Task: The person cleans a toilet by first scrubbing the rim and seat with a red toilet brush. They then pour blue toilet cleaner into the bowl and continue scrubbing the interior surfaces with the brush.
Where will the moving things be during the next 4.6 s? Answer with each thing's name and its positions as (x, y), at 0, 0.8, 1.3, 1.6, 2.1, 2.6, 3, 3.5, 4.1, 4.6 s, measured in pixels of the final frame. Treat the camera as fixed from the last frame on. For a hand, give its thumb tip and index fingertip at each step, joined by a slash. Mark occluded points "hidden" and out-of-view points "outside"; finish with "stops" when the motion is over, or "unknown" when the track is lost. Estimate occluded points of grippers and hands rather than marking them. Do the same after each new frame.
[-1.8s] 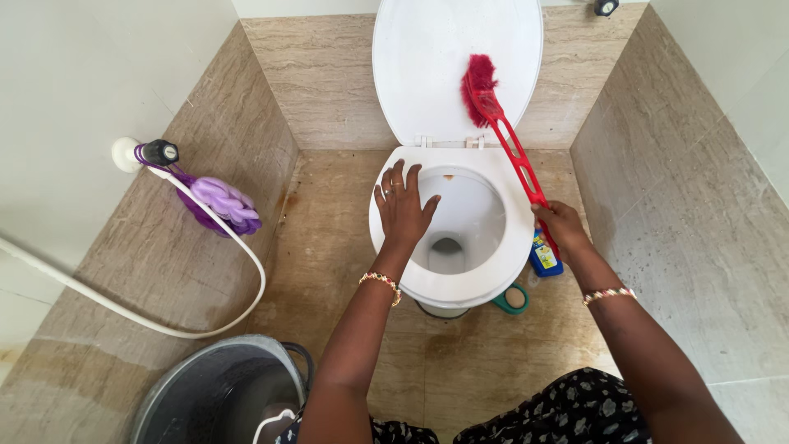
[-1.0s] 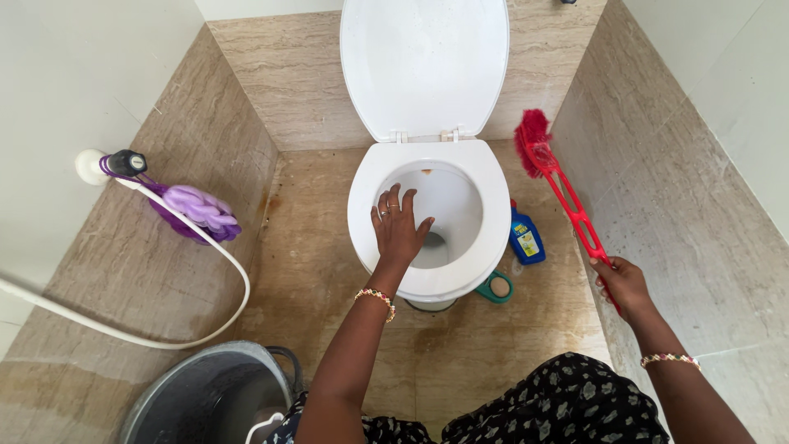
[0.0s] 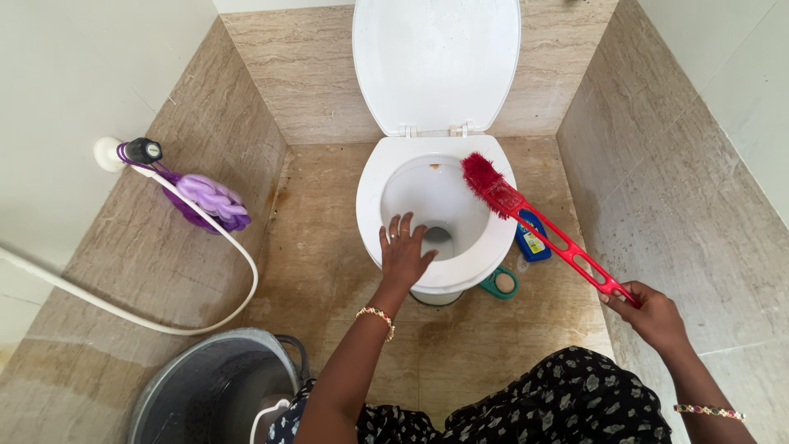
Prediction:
red toilet brush: (546, 231) (542, 256) (542, 258) (559, 271) (568, 288) (541, 226) (513, 149) (492, 38) (504, 12) (508, 34)
white toilet seat: (438, 212) (438, 212) (437, 211) (437, 211) (429, 164) (437, 151) (438, 99) (433, 51) (440, 53) (446, 39)
left hand: (436, 254)/(424, 227) (438, 292)/(431, 259) (439, 292)/(436, 260) (441, 282)/(433, 256) (435, 196)/(404, 155) (437, 188)/(408, 149) (429, 214)/(401, 177) (430, 245)/(410, 208) (427, 259)/(413, 224) (423, 260)/(410, 225)
right hand: (603, 298)/(613, 303) (611, 317)/(634, 311) (616, 322)/(636, 314) (653, 338)/(664, 328) (666, 339)/(688, 326) (618, 287)/(644, 286) (590, 216)/(609, 224) (556, 90)/(579, 107) (569, 52)/(599, 54) (587, 84)/(622, 77)

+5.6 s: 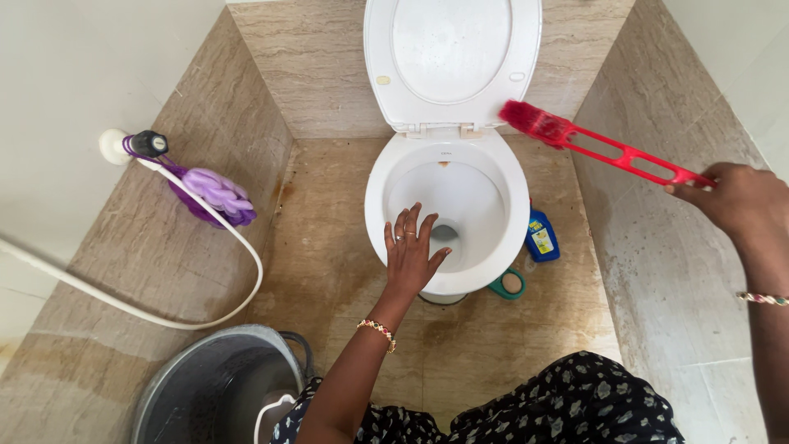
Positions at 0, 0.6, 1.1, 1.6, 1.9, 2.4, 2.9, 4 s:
red toilet brush: (607, 149) (646, 264) (665, 239) (687, 225) (694, 219) (656, 250) stops
left hand: (449, 251)/(433, 216) (461, 256)/(448, 220) (494, 251)/(487, 217) (502, 253)/(496, 220) (506, 249)/(500, 216) (497, 255)/(489, 223) (471, 268)/(460, 233) (399, 336)/(374, 299)
right hand: (668, 197)/(708, 191) (655, 286)/(662, 268) (639, 283)/(639, 277) (649, 271)/(650, 268) (655, 272)/(654, 265) (596, 275)/(603, 252) (560, 273)/(573, 254) (528, 268)/(561, 237)

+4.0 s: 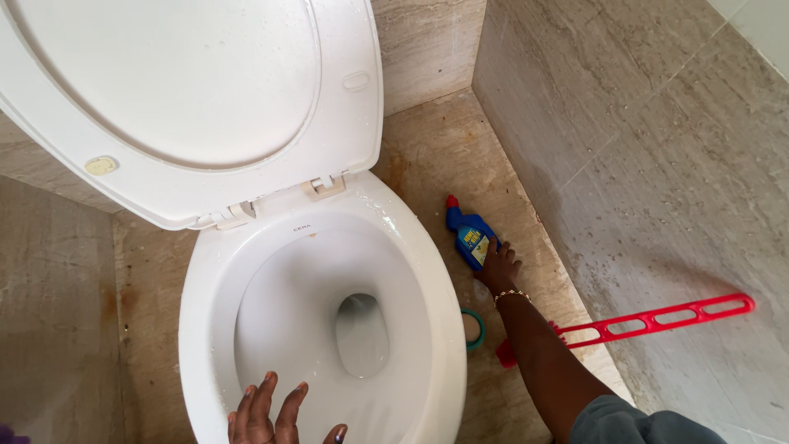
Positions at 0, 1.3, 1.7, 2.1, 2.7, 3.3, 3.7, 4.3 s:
blue toilet cleaner bottle: (473, 239) (473, 214) (457, 244) (451, 270) (413, 242) (429, 236) (428, 233) (419, 226)
red bottle cap: (451, 202) (453, 159) (417, 185) (399, 215) (384, 202) (378, 210) (372, 210) (362, 222)
left hand: (336, 422)/(300, 385) (346, 335)/(318, 305) (385, 213)/(374, 189) (397, 212)/(403, 196) (397, 206)/(391, 195) (383, 219)/(378, 199) (378, 216)/(373, 203) (365, 228)/(357, 198)
right hand: (473, 276)/(496, 236) (480, 255)/(499, 214) (483, 293)/(479, 244) (484, 317)/(463, 266) (426, 269)/(430, 234) (439, 251)/(440, 224) (437, 248)/(439, 219) (437, 248)/(438, 218)

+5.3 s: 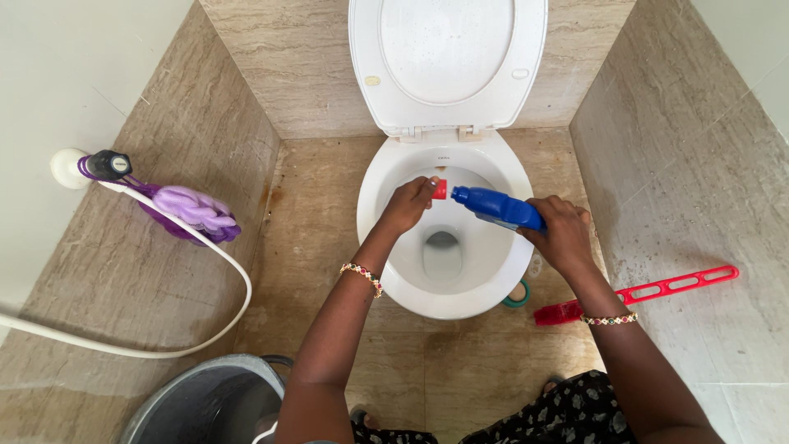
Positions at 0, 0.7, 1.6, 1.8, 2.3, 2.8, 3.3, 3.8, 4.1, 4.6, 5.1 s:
blue toilet cleaner bottle: (499, 208) (449, 251) (444, 219) (492, 204) (478, 290) (529, 271) (545, 277) hidden hidden hidden (617, 217)
red bottle cap: (439, 190) (395, 198) (382, 218) (382, 219) (431, 205) (482, 225) (487, 230) (487, 222) (516, 213) (608, 198) (617, 165)
left hand: (436, 179)/(433, 196) (407, 185)/(403, 188) (410, 194)/(404, 198) (408, 195)/(400, 196) (449, 185)/(444, 169) (463, 196)/(467, 158) (463, 192)/(463, 177) (462, 178)/(452, 200) (468, 198)/(471, 178) (485, 201)/(491, 173) (455, 233)/(438, 191)
right hand: (519, 232)/(526, 204) (498, 220)/(482, 211) (471, 194)/(464, 184) (513, 176)/(514, 165) (517, 240)/(519, 213) (512, 238)/(517, 209) (511, 240)/(517, 209) (512, 237)/(521, 206) (515, 239)/(523, 209) (534, 230)/(541, 200) (570, 223)/(592, 206)

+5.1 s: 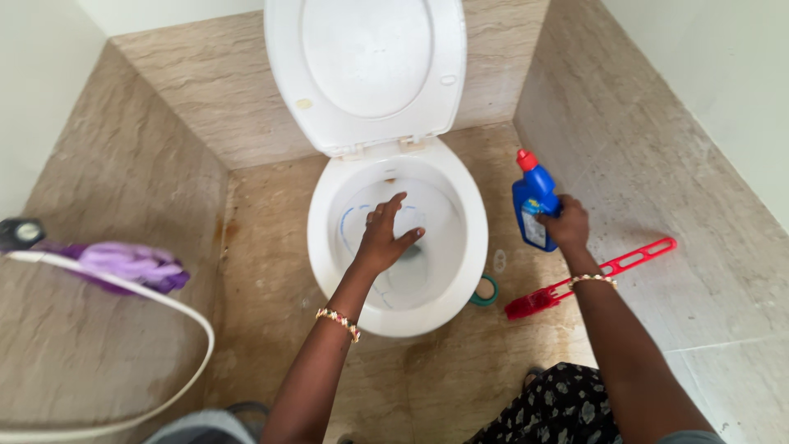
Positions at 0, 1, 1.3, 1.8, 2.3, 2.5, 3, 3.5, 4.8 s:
red toilet brush: (600, 271) (600, 271) (600, 271) (600, 271) (600, 271) (548, 285) (594, 284) (655, 238) (375, 357)
blue toilet cleaner bottle: (538, 207) (495, 220) (499, 209) (494, 213) (564, 251) stops
red bottle cap: (526, 160) (509, 192) (510, 185) (503, 196) (579, 231) stops
left hand: (421, 234)/(404, 195) (393, 270)/(377, 232) (398, 273)/(382, 231) (404, 276)/(389, 234) (395, 292)/(378, 254) (397, 295)/(383, 258) (403, 277)/(389, 240) (408, 253)/(392, 217) (462, 276)/(448, 256)
right hand: (536, 218)/(556, 200) (487, 229)/(511, 219) (491, 218)/(517, 207) (490, 225)/(529, 203) (523, 267)/(522, 237) (552, 260)/(543, 242) (605, 252)/(601, 245) (677, 241)/(684, 215) (442, 268)/(434, 273)

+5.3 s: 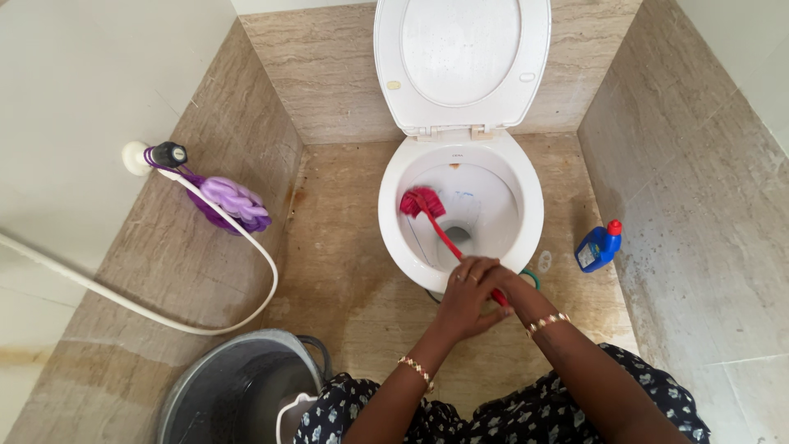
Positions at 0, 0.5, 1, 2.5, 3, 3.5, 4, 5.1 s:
red toilet brush: (448, 242) (448, 224) (439, 212) (487, 215) (473, 174) (490, 128) (479, 156) (468, 195)
left hand: (512, 310)/(503, 272) (490, 295)/(486, 270) (498, 273)/(482, 250) (564, 273)/(535, 269) (466, 174)/(447, 200) (483, 155)/(455, 181) (464, 174)/(438, 190) (512, 235)/(520, 221)
right hand: (467, 254)/(462, 269) (456, 243)/(455, 250) (460, 234)/(451, 229) (509, 250)/(496, 247) (502, 250)/(491, 244) (501, 249)/(491, 245) (501, 255)/(492, 251) (470, 240)/(475, 216)

